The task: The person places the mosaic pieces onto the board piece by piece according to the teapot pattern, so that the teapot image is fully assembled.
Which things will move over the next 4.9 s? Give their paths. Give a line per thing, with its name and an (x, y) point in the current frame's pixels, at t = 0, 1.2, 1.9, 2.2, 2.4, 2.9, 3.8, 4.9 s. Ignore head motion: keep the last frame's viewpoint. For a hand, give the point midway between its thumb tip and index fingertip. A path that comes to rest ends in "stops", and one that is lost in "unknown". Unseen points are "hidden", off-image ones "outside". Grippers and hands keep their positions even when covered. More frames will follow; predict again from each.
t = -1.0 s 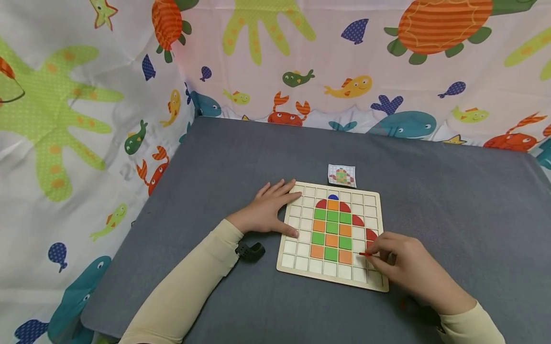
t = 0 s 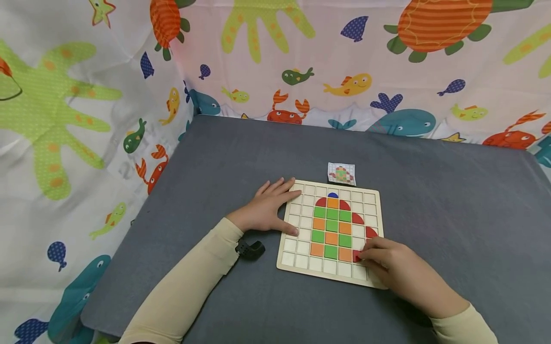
red quarter-circle mosaic piece: hidden (388, 276) (386, 270) (382, 270) (382, 270) (381, 271) (385, 255) (307, 224)
right hand: (361, 262) (385, 277) (384, 273) (378, 273) (378, 272) (376, 270) (385, 260) (312, 228)

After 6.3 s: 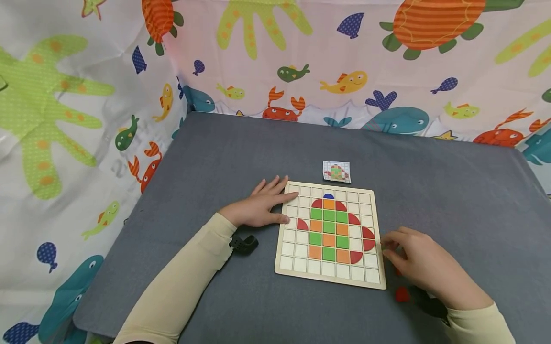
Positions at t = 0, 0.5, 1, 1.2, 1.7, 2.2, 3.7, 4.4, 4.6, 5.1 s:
red quarter-circle mosaic piece: (398, 271) (401, 269) (395, 262) (383, 251) (328, 223) (294, 222) stops
red quarter-circle mosaic piece: (402, 294) (402, 294) (402, 294) (402, 294) (402, 294) (402, 294) (402, 294) (403, 297) (400, 298) (362, 267)
right hand: (380, 251) (394, 271) (388, 261) (378, 252) (324, 228) (297, 219) (373, 258) (398, 296) (395, 298) (359, 271)

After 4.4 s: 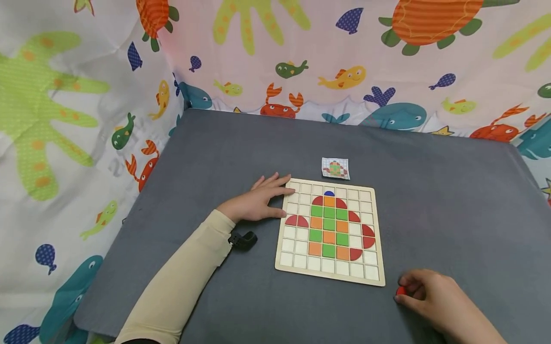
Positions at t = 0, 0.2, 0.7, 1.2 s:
red quarter-circle mosaic piece: (401, 291) (398, 292) (361, 263) (303, 236)
right hand: (396, 291) (393, 292) (358, 267) (306, 242)

